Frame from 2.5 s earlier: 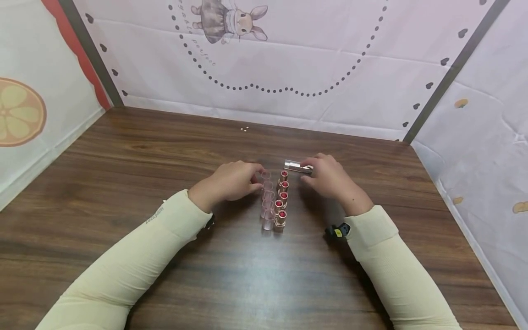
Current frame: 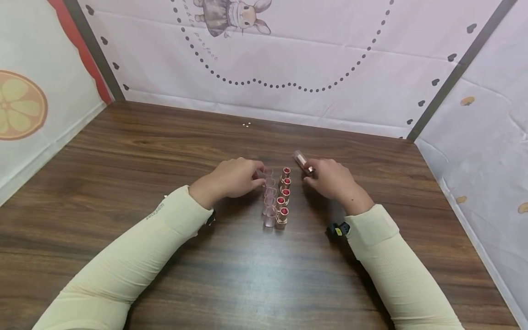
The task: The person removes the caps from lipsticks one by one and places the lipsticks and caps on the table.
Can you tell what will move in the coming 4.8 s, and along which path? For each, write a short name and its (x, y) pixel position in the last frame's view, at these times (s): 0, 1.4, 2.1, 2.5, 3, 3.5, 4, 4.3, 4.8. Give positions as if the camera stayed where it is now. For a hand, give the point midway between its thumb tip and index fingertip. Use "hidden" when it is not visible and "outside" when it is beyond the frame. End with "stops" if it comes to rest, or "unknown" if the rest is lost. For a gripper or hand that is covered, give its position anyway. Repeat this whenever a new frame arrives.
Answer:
rose-gold lipstick with clear cap: (303, 163) (307, 163) (308, 164) (309, 164) (314, 167) (314, 167) (312, 166) (308, 166) (303, 169)

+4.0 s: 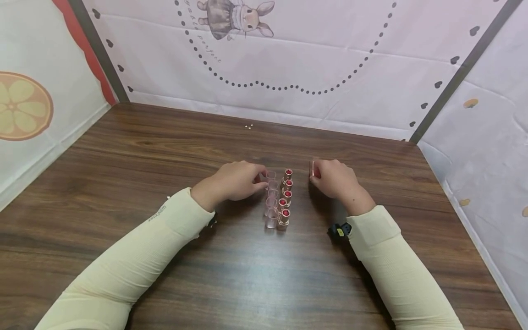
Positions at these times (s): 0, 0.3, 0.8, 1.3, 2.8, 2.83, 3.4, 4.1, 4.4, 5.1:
rose-gold lipstick with clear cap: (314, 168) (310, 168) (305, 171) (302, 168) (290, 159) (289, 160) (285, 161) (282, 163) stops
left hand: (257, 182) (258, 181) (257, 182) (257, 182) (254, 161) (254, 160) (259, 150) (266, 162) (266, 166) (268, 167)
right hand: (303, 177) (303, 177) (302, 173) (300, 172) (291, 161) (291, 162) (286, 163) (284, 165) (281, 166) (280, 167)

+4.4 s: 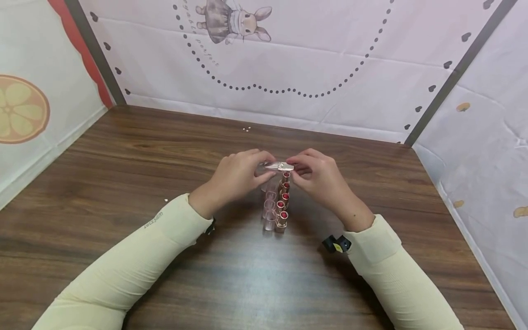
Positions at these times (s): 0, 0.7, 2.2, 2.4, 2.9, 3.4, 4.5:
rose-gold lipstick with clear cap: (277, 167) (280, 168) (278, 176) (278, 178) (278, 178) (278, 175) (280, 170)
left hand: (265, 168) (266, 170) (266, 178) (265, 183) (265, 181) (266, 177) (267, 174)
right hand: (279, 169) (278, 170) (273, 177) (272, 180) (272, 179) (273, 176) (275, 172)

